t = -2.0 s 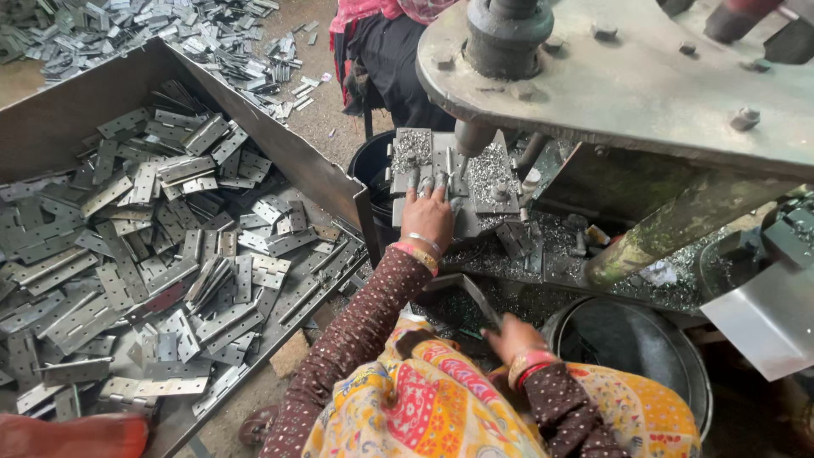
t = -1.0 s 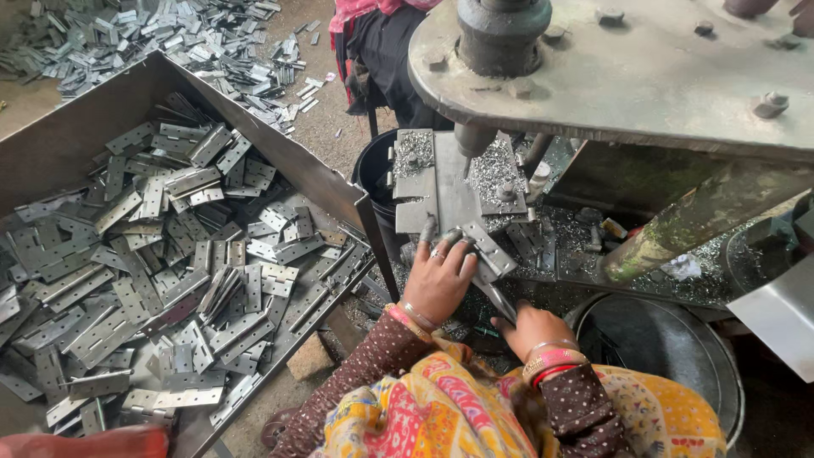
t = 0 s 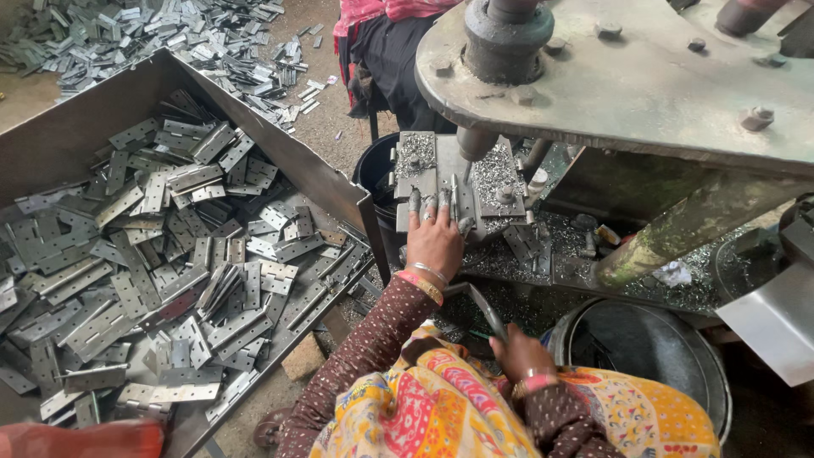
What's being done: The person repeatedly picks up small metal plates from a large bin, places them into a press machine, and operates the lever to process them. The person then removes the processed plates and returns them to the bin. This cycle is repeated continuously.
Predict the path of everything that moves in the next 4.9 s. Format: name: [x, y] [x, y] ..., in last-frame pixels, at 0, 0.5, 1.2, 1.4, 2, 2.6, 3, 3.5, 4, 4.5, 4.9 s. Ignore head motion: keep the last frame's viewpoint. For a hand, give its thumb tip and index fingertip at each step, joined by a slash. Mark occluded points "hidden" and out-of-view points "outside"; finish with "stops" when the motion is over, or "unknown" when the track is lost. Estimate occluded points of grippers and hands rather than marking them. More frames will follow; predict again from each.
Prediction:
steel hinge plate: [454, 202] [455, 191] [453, 169] [449, 172] [454, 163] stops
steel hinge plate: hidden hidden hidden hidden hidden [173, 292] [301, 216] [437, 211] [449, 228] [459, 204] [459, 200]
left hand: [455, 232]/[447, 223] [459, 214]/[457, 209] [454, 213]/[448, 213] [456, 207]/[445, 211] [399, 243]/[390, 231] [183, 302]/[180, 292] [290, 240]/[278, 221] [427, 235]/[429, 212] [455, 264]/[439, 233] [458, 236]/[454, 223] [460, 232]/[454, 222]
right hand: [492, 335]/[511, 336] [492, 331]/[511, 328] [489, 337]/[507, 335] [490, 326]/[514, 321] [496, 335]/[521, 339] [511, 341]/[533, 340] [499, 343]/[523, 348] [499, 340]/[520, 340] [494, 332]/[519, 332] [497, 332]/[519, 335] [496, 328]/[517, 326]

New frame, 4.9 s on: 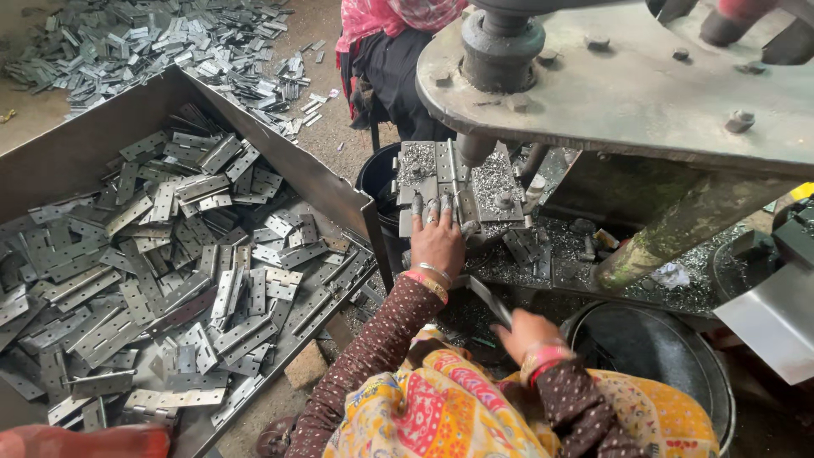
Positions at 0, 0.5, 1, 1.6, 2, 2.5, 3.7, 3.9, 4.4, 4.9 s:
steel hinge plate: [457, 205] [455, 194] [454, 188] [453, 182] [452, 182] [453, 169] [446, 216] [454, 210] [452, 198] [454, 190]
left hand: [457, 236]/[451, 226] [459, 224]/[450, 223] [457, 218]/[452, 222] [457, 215]/[448, 221] [452, 219]/[448, 218] [455, 198]/[455, 199] [463, 243]/[443, 226] [461, 245]/[460, 235] [456, 236]/[449, 234] [457, 223]/[455, 221]

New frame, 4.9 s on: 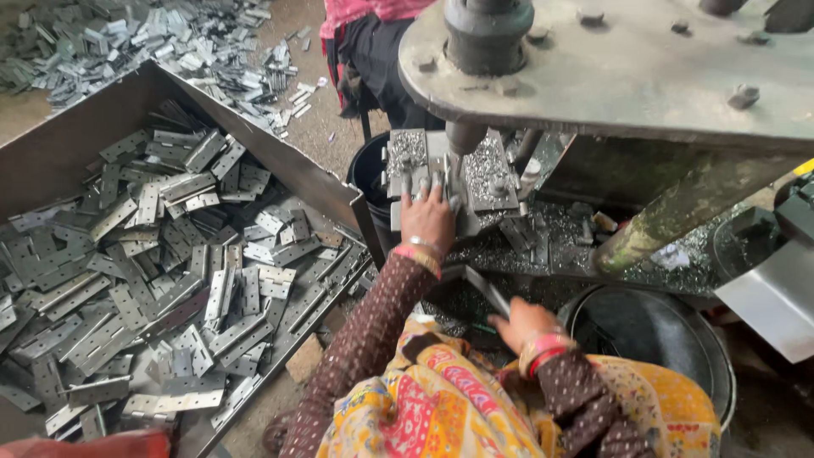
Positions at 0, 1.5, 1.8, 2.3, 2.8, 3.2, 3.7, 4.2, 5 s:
steel hinge plate: [446, 176] [447, 161] [447, 161] [447, 161] [447, 161] [444, 130] [448, 127] hidden hidden
steel hinge plate: hidden [199, 294] [228, 281] [426, 217] [454, 209] [450, 177] [454, 173] [450, 166] [448, 156]
left hand: [450, 210]/[448, 207] [234, 289]/[202, 282] [224, 292]/[218, 286] [444, 258]/[430, 218] [467, 237]/[451, 222] [455, 227]/[446, 220] [458, 211]/[449, 210] [452, 205]/[447, 204] [448, 198]/[446, 200]
right hand: [495, 320]/[515, 317] [501, 329]/[524, 329] [499, 334]/[522, 339] [495, 328]/[518, 327] [491, 312]/[519, 310] [493, 331]/[509, 327] [494, 329]/[513, 329] [497, 329]/[517, 325] [494, 316]/[518, 313]

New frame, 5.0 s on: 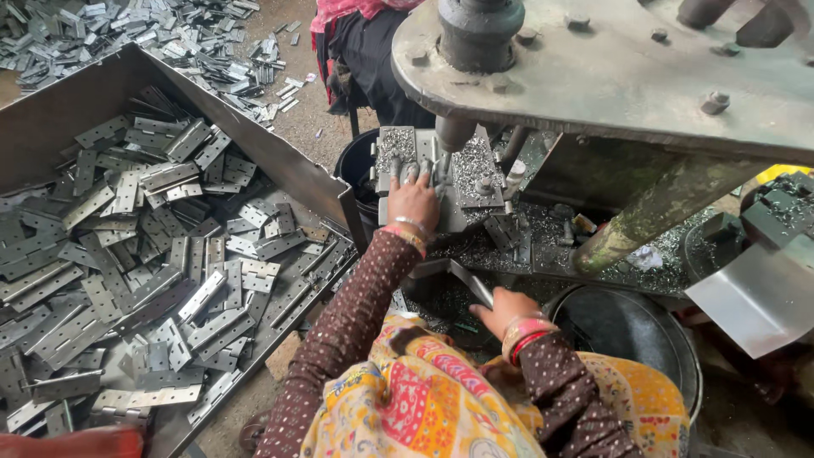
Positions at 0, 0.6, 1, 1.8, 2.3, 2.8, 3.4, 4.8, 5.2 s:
bent metal press lever: [467, 277] [470, 275] [468, 280] [468, 282] [468, 279] [470, 280] [468, 280] [478, 279] [476, 293]
steel hinge plate: [434, 155] [439, 185] [444, 227] [437, 199] [436, 184] [436, 171] [433, 160] stops
steel hinge plate: hidden hidden hidden hidden hidden hidden hidden [200, 297] [294, 217]
left hand: [432, 197]/[430, 199] [441, 228]/[446, 219] [444, 234]/[439, 223] [449, 226]/[434, 209] [443, 212]/[439, 205] [446, 197]/[435, 203] [435, 199]/[431, 199] [204, 303]/[204, 297] [293, 238]/[288, 232]
right hand: [475, 315]/[498, 312] [480, 303]/[501, 299] [476, 303]/[498, 299] [476, 317]/[499, 313] [478, 316]/[500, 311] [479, 317]/[500, 312] [476, 318]/[498, 315] [494, 321]/[516, 321] [485, 329]/[508, 332]

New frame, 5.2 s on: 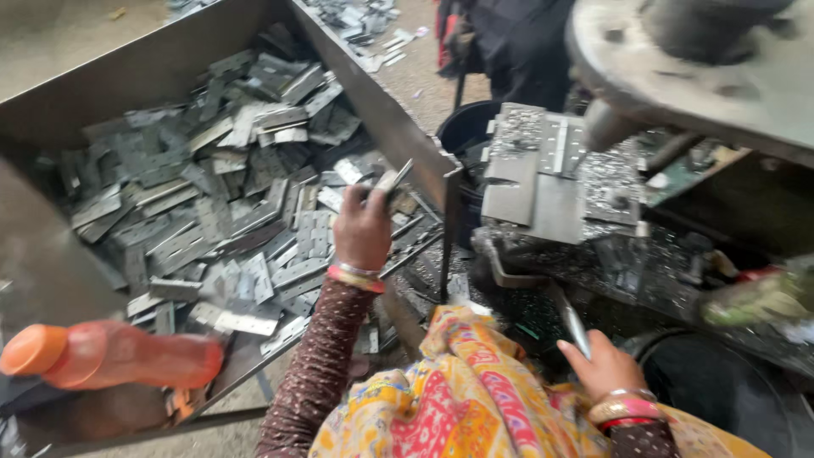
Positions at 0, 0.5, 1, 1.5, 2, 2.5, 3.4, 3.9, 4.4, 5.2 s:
bent metal press lever: [562, 302] [561, 294] [557, 299] [560, 291] [562, 288] [566, 283] [566, 291] [567, 289] [551, 305] [555, 294]
steel hinge plate: [561, 146] [561, 146] [564, 130] [565, 120] [562, 107] hidden hidden hidden hidden hidden
steel hinge plate: [392, 182] [550, 205] [559, 185] [560, 173] [560, 151] [564, 139] [563, 234] [538, 188] [552, 189] [555, 171]
left hand: [387, 204]/[383, 196] [544, 256]/[532, 214] [543, 223]/[540, 213] [545, 211]/[542, 206] [560, 185]/[551, 189] [556, 177]/[550, 182] [559, 247]/[564, 232] [550, 225]/[517, 193] [549, 223]/[542, 208] [549, 207]/[559, 194]
right hand: [564, 342]/[589, 351] [561, 334]/[590, 334] [561, 337]/[582, 342] [562, 332]/[586, 336] [564, 327]/[590, 332] [567, 326]/[592, 329] [568, 321]/[598, 332] [569, 324]/[595, 333] [560, 342]/[577, 345] [560, 333]/[583, 334]

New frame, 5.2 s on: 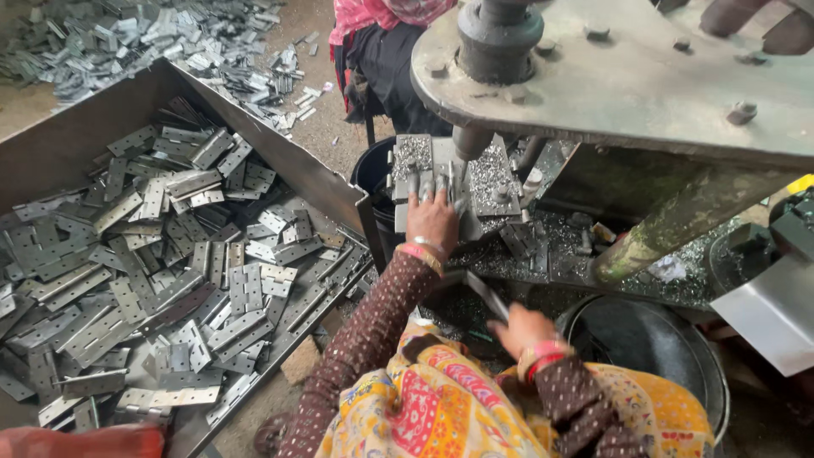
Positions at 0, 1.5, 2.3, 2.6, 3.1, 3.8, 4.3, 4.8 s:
steel hinge plate: [450, 183] [457, 157] [457, 157] [457, 157] [455, 145] stops
steel hinge plate: hidden [232, 288] [371, 182] [462, 208] [459, 192] [467, 209] [466, 182] [463, 182]
left hand: [452, 214]/[459, 201] [247, 296]/[229, 289] [369, 218]/[368, 204] [488, 254]/[470, 211] [460, 225]/[453, 217] [482, 242]/[465, 236] [466, 230]/[458, 225] [467, 208]/[461, 207]
right hand: [493, 324]/[514, 320] [509, 328]/[530, 330] [497, 331]/[519, 333] [497, 330]/[518, 327] [499, 328]/[519, 323] [500, 308]/[528, 307] [505, 335]/[522, 334] [503, 330]/[523, 332]

